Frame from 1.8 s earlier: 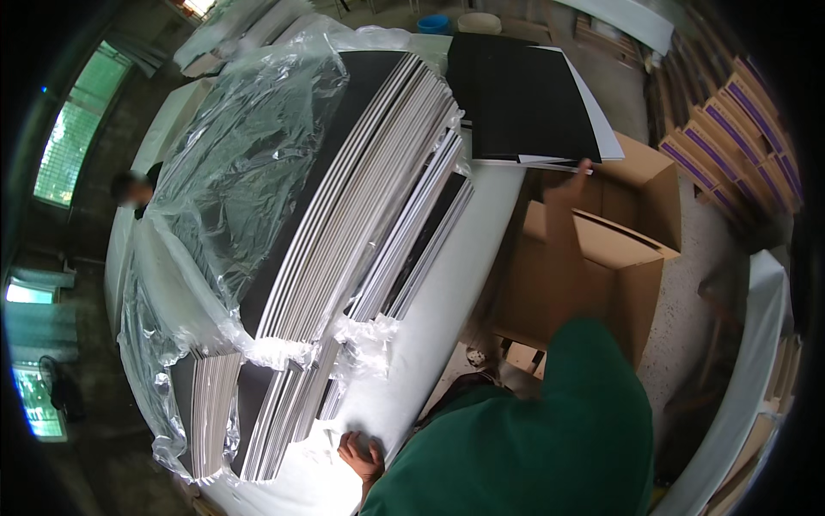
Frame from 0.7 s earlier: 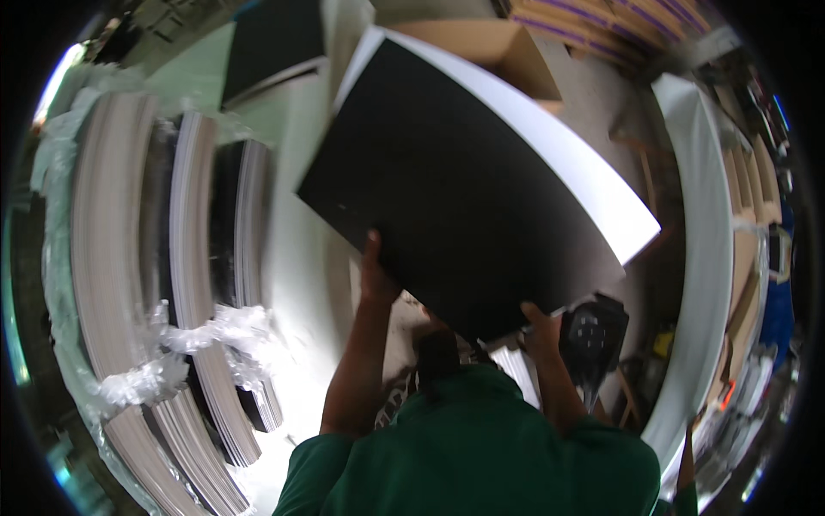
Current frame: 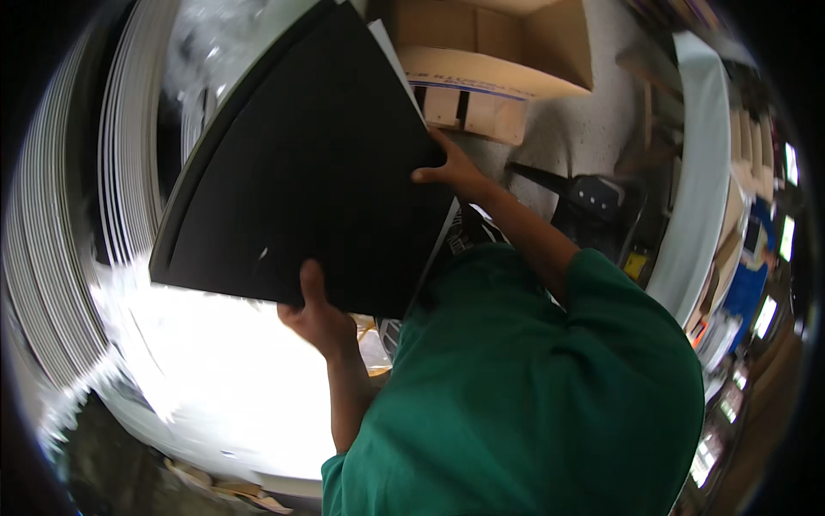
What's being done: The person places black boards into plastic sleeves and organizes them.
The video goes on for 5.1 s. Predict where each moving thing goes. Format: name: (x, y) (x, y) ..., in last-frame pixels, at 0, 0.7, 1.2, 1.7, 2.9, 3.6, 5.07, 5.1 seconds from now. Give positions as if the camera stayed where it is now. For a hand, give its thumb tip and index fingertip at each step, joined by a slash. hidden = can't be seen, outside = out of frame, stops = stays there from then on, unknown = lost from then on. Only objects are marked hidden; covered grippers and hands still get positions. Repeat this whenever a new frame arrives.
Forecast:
stack of black boards: (316, 174) (338, 371) (352, 358) (372, 311) (366, 283) (385, 386) (317, 287) (320, 289)
left hand: (304, 263)/(295, 254) (345, 437)/(334, 418) (363, 413)/(351, 407) (400, 372)/(384, 379) (385, 368)/(368, 366) (408, 412)/(393, 404) (365, 317)/(354, 313) (365, 318)/(354, 314)
right hand: (415, 179)/(419, 133) (391, 214)/(396, 206) (384, 139)/(390, 132) (374, 118)/(378, 112) (373, 202)/(367, 212) (366, 304)/(345, 304) (374, 254)/(364, 240) (374, 257)/(363, 242)

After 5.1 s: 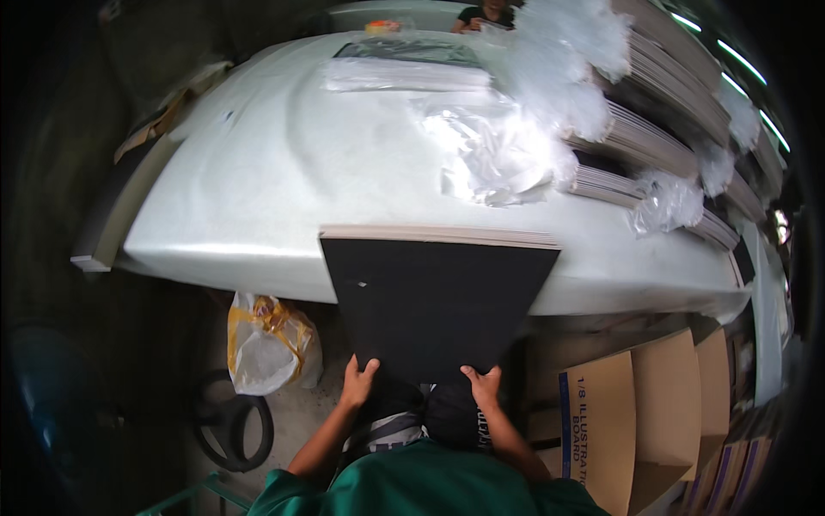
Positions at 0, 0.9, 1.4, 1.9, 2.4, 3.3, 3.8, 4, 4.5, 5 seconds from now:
stack of black boards: (433, 303) (419, 293) stops
bunch of clear plastic sleeves: (487, 155) (448, 140) (422, 142) (427, 128) (429, 78) (509, 342) (441, 332) (431, 336) (506, 405) (506, 414)
left hand: (378, 360)/(373, 348) (378, 151)/(386, 142) (409, 168)/(414, 148) (419, 114)/(412, 111) (383, 87)/(377, 88) (441, 418)/(459, 383) (429, 438)/(429, 425) (438, 428)/(440, 412) (434, 397)/(424, 395) (449, 417)/(434, 410)
right hand: (463, 365)/(474, 354) outside outside outside (482, 431)/(477, 420) (611, 294)/(555, 259) (527, 290)/(518, 275) (511, 303)/(503, 293) (488, 388)/(486, 380) (467, 372)/(447, 370)

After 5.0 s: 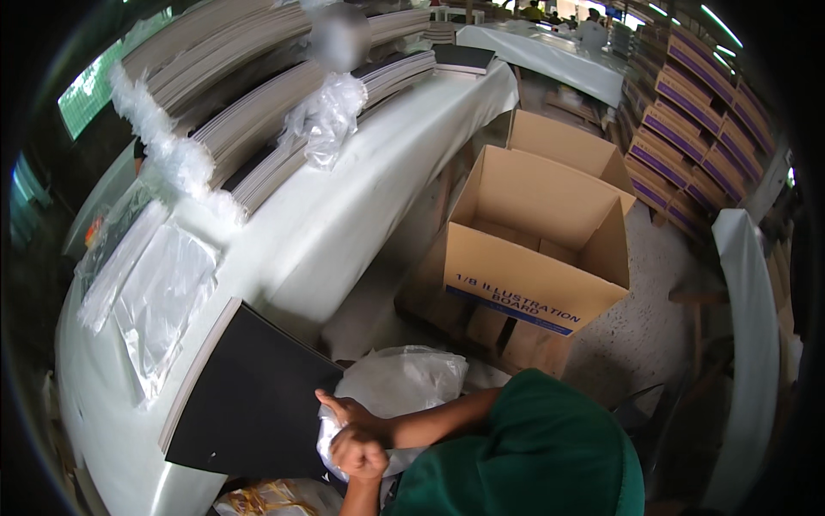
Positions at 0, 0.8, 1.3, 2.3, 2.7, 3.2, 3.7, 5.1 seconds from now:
bunch of clear plastic sleeves: (393, 393) (359, 428) (347, 415) (346, 439) (341, 441) (327, 442) (348, 417) (406, 442)
clear plastic sleeve: hidden hidden hidden hidden hidden hidden (339, 439) (357, 401)
left hand: (364, 442)/(359, 446) (320, 442)/(325, 444) (337, 438)/(300, 418) (295, 434)/(313, 436) (280, 433)/(299, 441) (264, 437)/(287, 444) (330, 444)/(335, 446) (337, 491)/(342, 474)
right hand: (326, 408)/(326, 417) (322, 425)/(310, 419) (323, 393)/(318, 375) (331, 401)/(324, 397) (330, 407)/(321, 400) (332, 404)/(327, 406) (336, 407)/(337, 395) (374, 332)/(342, 330)

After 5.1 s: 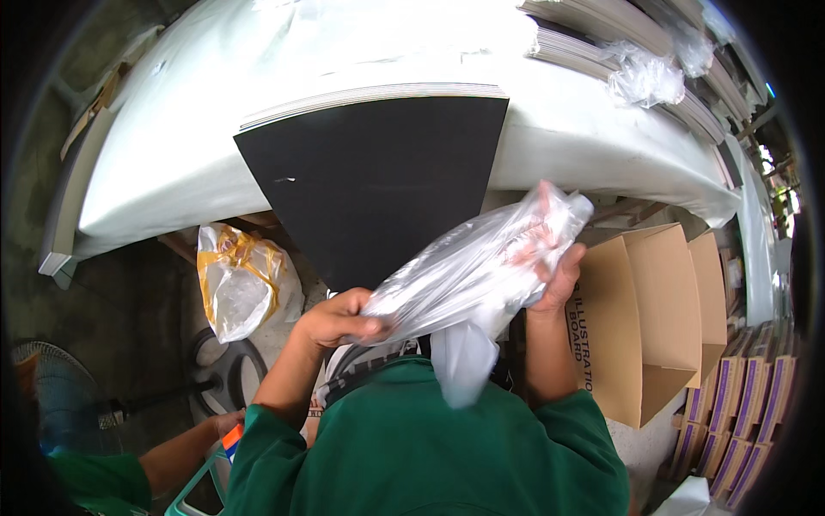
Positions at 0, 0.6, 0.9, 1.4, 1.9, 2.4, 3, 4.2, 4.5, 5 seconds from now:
black and white board: hidden (351, 230) (342, 249) (390, 285) (421, 384) (403, 402) stops
bunch of clear plastic sleeves: (470, 348) (505, 219) (516, 267) (522, 324) (485, 266) (525, 270) (426, 237) (430, 245) (429, 252) (441, 261)
clear plastic sleeve: (458, 271) (342, 168) (345, 219) (392, 280) (422, 384) (408, 401) stops
left hand: (354, 322)/(372, 311) (242, 200)/(250, 135) (235, 214)/(228, 194) (281, 277)/(294, 263) (329, 286)/(331, 288) (308, 283)/(303, 272) (396, 284)/(395, 279) (375, 249)/(381, 248) (377, 257)/(383, 254) (386, 263)/(384, 263)
right hand: (561, 247)/(533, 214) (530, 145)/(501, 96) (549, 196)/(535, 154) (555, 248)/(530, 227) (479, 276)/(476, 272) (566, 213)/(550, 197) (423, 235)/(397, 213) (420, 243)/(417, 228) (419, 252)/(414, 233) (430, 257)/(419, 248)

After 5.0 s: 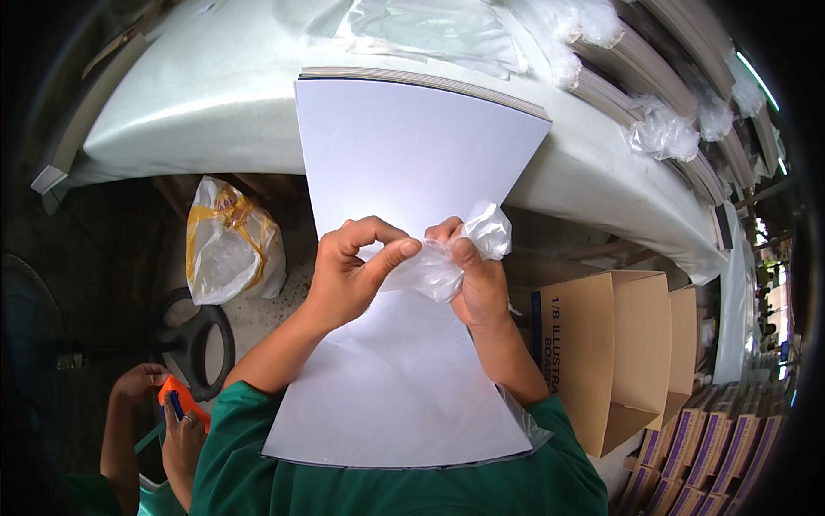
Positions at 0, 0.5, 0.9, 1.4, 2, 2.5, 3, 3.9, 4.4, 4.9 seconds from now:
black and white board: hidden hidden hidden hidden hidden (411, 216) (392, 338) (396, 398) stops
bunch of clear plastic sleeves: (464, 252) (543, 244) (534, 260) (542, 277) (521, 274) (559, 200) (526, 292) (530, 290) (478, 242) (460, 246)
clear plastic sleeve: (419, 268) (453, 290) (426, 288) (419, 266) (405, 245) (414, 177) (393, 334) (398, 398) stops
left hand: (411, 243)/(407, 244) (399, 323)/(408, 317) (332, 243)/(346, 242) (290, 237)/(310, 218) (298, 261)/(322, 233) (265, 173)/(275, 142) (284, 268)/(286, 264) (294, 242)/(292, 233) (401, 293)/(408, 284) (402, 254)/(399, 258)
right hand: (457, 245)/(444, 236) (519, 284)/(515, 260) (530, 284)/(507, 259) (544, 266)/(529, 260) (528, 231)/(538, 220) (562, 195)/(564, 157) (513, 310)/(501, 293) (542, 250)/(531, 239) (482, 272)/(461, 236) (445, 258)/(445, 232)

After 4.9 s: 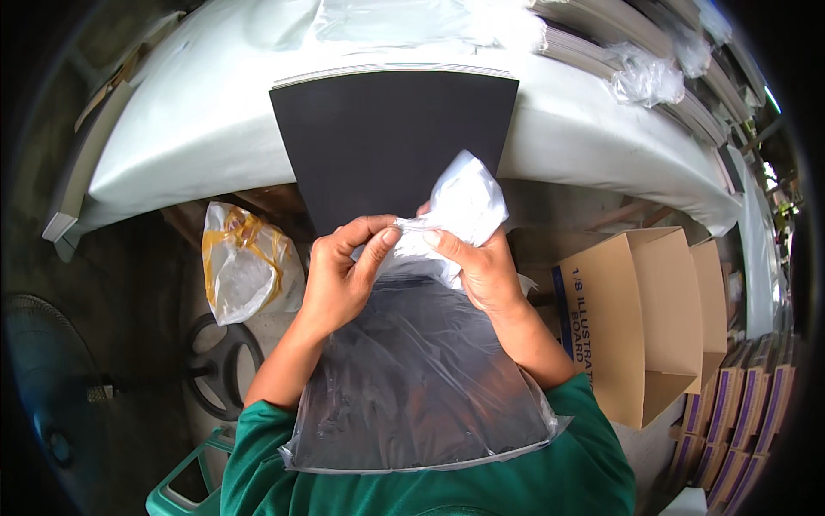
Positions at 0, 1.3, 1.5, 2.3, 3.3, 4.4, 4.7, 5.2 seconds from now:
bunch of clear plastic sleeves: (451, 219) (444, 231) (453, 236) (459, 242) (519, 243) (505, 260) (520, 281) (509, 237)
clear plastic sleeve: hidden hidden hidden hidden (436, 276) (354, 249) (454, 260) (409, 152)
left hand: (395, 236)/(394, 242) (400, 246)/(399, 244) (397, 251)/(396, 246) (416, 274)/(407, 263) (357, 281)/(368, 282) (224, 230)/(250, 213) (331, 296)/(365, 280) (288, 184)/(296, 132)
right hand: (436, 233)/(434, 208) (425, 253)/(424, 230) (429, 250)/(428, 231) (430, 256)/(427, 258) (508, 261)/(500, 260) (498, 267)/(490, 249) (582, 203)/(542, 161) (556, 158)/(559, 140)

